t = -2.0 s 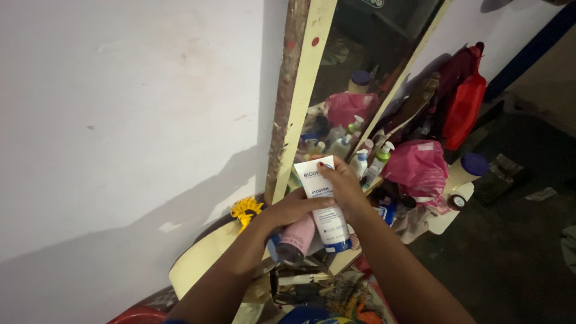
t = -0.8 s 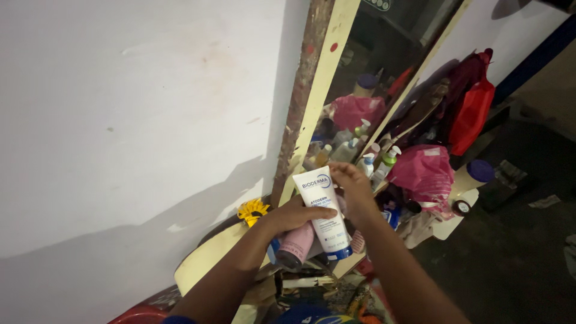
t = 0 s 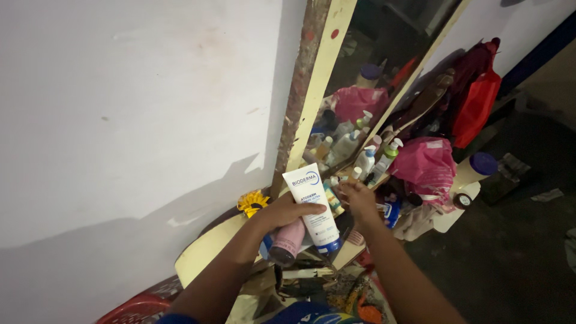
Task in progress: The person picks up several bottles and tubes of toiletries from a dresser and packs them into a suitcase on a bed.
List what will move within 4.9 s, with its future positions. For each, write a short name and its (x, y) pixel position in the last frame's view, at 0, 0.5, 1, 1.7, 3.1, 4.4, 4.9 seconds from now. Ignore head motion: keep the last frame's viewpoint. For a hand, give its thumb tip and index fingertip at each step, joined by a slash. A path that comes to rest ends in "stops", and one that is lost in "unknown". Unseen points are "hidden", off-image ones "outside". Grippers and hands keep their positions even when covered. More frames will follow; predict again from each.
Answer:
white Bioderma tube with blue cap: (314, 209) (304, 213) (300, 214) (298, 223) (276, 214) (302, 201) (301, 192)
pink spray can: (289, 239) (281, 241) (276, 241) (270, 249) (250, 242) (287, 232) (288, 224)
left hand: (322, 210)/(321, 203) (311, 213)/(312, 206) (307, 214)/(309, 210) (304, 225)/(309, 210) (281, 212)/(284, 204) (308, 197)/(303, 191) (308, 187)/(300, 181)
right hand: (342, 185)/(340, 184) (330, 195)/(328, 193) (321, 201)/(318, 200) (310, 187)/(305, 189) (330, 198)/(331, 204) (326, 177)/(322, 164) (325, 161)/(321, 158)

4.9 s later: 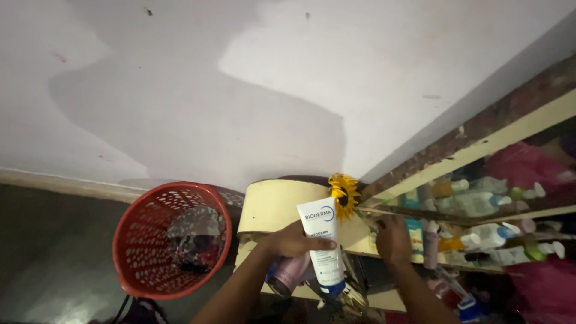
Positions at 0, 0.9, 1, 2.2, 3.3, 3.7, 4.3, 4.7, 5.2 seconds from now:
white Bioderma tube with blue cap: (324, 247) (324, 249) (321, 246) (285, 229) (2, 305) outside outside outside outside
pink spray can: (291, 271) (288, 274) (287, 274) (260, 264) outside outside outside outside outside
left hand: (333, 248)/(332, 233) (330, 258)/(331, 230) (327, 258)/(328, 232) (274, 207)/(287, 211) outside outside outside outside outside
right hand: (381, 224)/(378, 219) (365, 232)/(361, 213) (366, 233)/(365, 210) (287, 258)/(293, 216) outside/(4, 281) outside outside outside outside

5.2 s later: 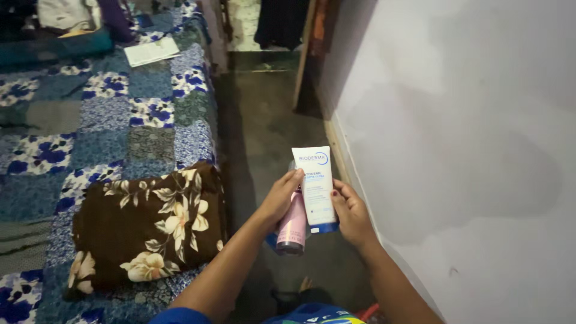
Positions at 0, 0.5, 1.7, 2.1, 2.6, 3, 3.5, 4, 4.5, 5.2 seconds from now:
white Bioderma tube with blue cap: (316, 189) (294, 127) (223, 32) (197, 15) (175, 21) (148, 27) (113, 25) (99, 18) (105, 18) (120, 40)
pink spray can: (292, 218) (277, 155) (208, 49) (189, 32) (178, 23) (150, 29) (111, 27) (90, 23) (97, 12) (111, 30)
smaller white tube with blue cap: hidden hidden hidden hidden hidden hidden hidden (95, 29) (112, 35) (131, 42)
left hand: (299, 172)/(309, 174) (278, 114)/(288, 119) (209, 21)/(220, 28) (182, 9)/(192, 15) (159, 10)/(166, 15) (130, 18)/(137, 22) (92, 18)/(97, 19) (74, 23)/(54, 35) (91, 15)/(70, 23) (106, 30)/(101, 36)
right hand: (334, 192)/(325, 181) (309, 129)/(300, 123) (237, 35)/(233, 31) (209, 15)/(203, 12) (185, 12)/(176, 13) (157, 15)/(148, 18) (114, 14)/(109, 20) (89, 4)/(91, 17) (91, 2)/(93, 17) (108, 28)/(110, 40)

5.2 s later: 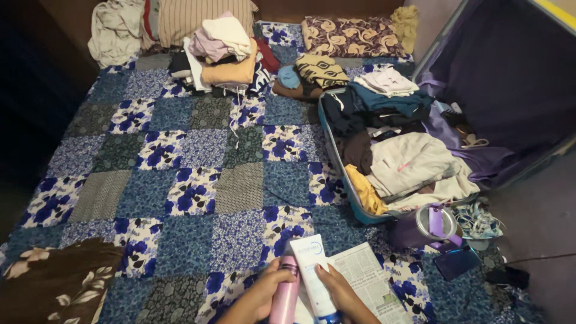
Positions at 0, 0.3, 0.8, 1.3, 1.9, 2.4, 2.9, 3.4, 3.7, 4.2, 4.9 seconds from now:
white Bioderma tube with blue cap: (315, 279) (321, 270) (329, 244) (304, 187) (304, 187) (304, 187) (304, 187) hidden hidden hidden hidden
pink spray can: (285, 292) (279, 278) (269, 277) (262, 270) (330, 222) (340, 232) (340, 232) hidden hidden hidden hidden
smaller white tube with blue cap: (303, 308) (302, 293) (313, 268) (312, 207) (312, 207) (312, 207) (312, 207) hidden hidden hidden hidden
left hand: (292, 278)/(293, 262) (284, 268)/(283, 253) (274, 269)/(272, 252) (268, 261)/(264, 242) (282, 268)/(273, 254) (234, 287)/(233, 278) (191, 316)/(196, 303) outside outside outside outside
right hand: (318, 268)/(308, 266) (317, 271)/(318, 256) (322, 247)/(335, 226) (321, 234)/(323, 236) (331, 224)/(344, 218) (305, 254)/(304, 254) (274, 259)/(271, 262) outside outside outside outside

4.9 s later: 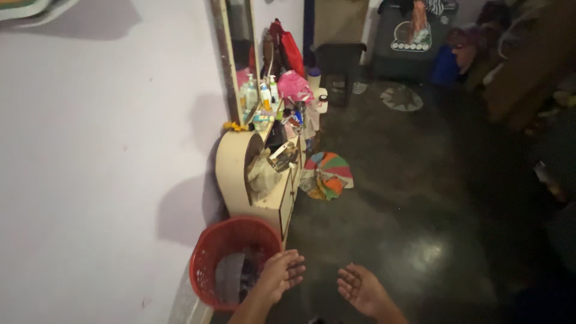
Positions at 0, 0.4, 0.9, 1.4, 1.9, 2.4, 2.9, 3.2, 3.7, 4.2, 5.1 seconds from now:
teal Pilgrim sunscreen tube: hidden (266, 123) (266, 123) (266, 123) (266, 123) (266, 123) (263, 122) (271, 118) (271, 137) (264, 130) (265, 125)
foundation bottle with black cap: hidden (255, 136) (255, 136) (255, 136) (255, 135) (256, 133) (256, 132) (256, 130) (253, 129) (256, 124) (254, 120)
slim mauve bottle with white top: hidden hidden (269, 114) (269, 114) (269, 114) (269, 114) (267, 110) (265, 108) (259, 127) (264, 125) (273, 121)
left hand: (292, 256)/(295, 254) (301, 191)/(303, 191) (289, 144)/(290, 146) (279, 126)/(278, 128) (268, 115)/(261, 108) (256, 118)/(255, 119) (260, 106)/(252, 104) (260, 102)/(255, 104) (252, 95)/(253, 101) (261, 94)/(261, 97) (259, 92)/(262, 93)
right hand: (354, 267)/(348, 270) (348, 215)/(342, 218) (332, 157)/(328, 162) (307, 122)/(304, 127) (280, 112)/(281, 117) (272, 116)/(275, 111) (263, 105)/(265, 97) (263, 100)/(269, 98) (263, 102)/(263, 110) (260, 92)/(258, 92) (266, 97)/(268, 93)

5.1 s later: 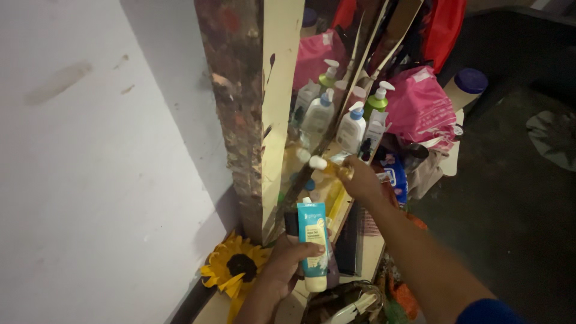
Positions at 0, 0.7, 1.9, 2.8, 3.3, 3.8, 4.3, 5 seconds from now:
teal Pilgrim sunscreen tube: (313, 245) (308, 244) (318, 223) (328, 241) (342, 252) (361, 256) (361, 254) (353, 251)
foundation bottle with black cap: (292, 234) (286, 231) (302, 210) (319, 222) (334, 224) (353, 229) (353, 227) (343, 226)
slim mauve bottle with white top: (331, 265) (328, 259) (342, 246) (353, 261) (365, 271) (382, 275) (382, 275) (371, 273)
amber bottle with white cap: (331, 167) (335, 195) (312, 180) (324, 191) (338, 196) (355, 201) (356, 200) (348, 197)
small dropper bottle with black top: (353, 165) (353, 165) (353, 165) (353, 165) (350, 161) (352, 165) (358, 185) (347, 135)
left hand: (319, 249)/(327, 236) (315, 247)/(319, 228) (324, 229)/(334, 224) (339, 241)/(345, 234) (356, 252)/(359, 236) (373, 261)/(383, 244) (371, 256)/(381, 242) (363, 251)/(367, 226)
right hand: (336, 175)/(344, 163) (334, 201)/(337, 186) (362, 211)/(362, 202) (336, 177)/(348, 163) (338, 169)/(355, 157) (340, 169)/(352, 158) (360, 175)/(359, 176) (341, 146)/(345, 121)

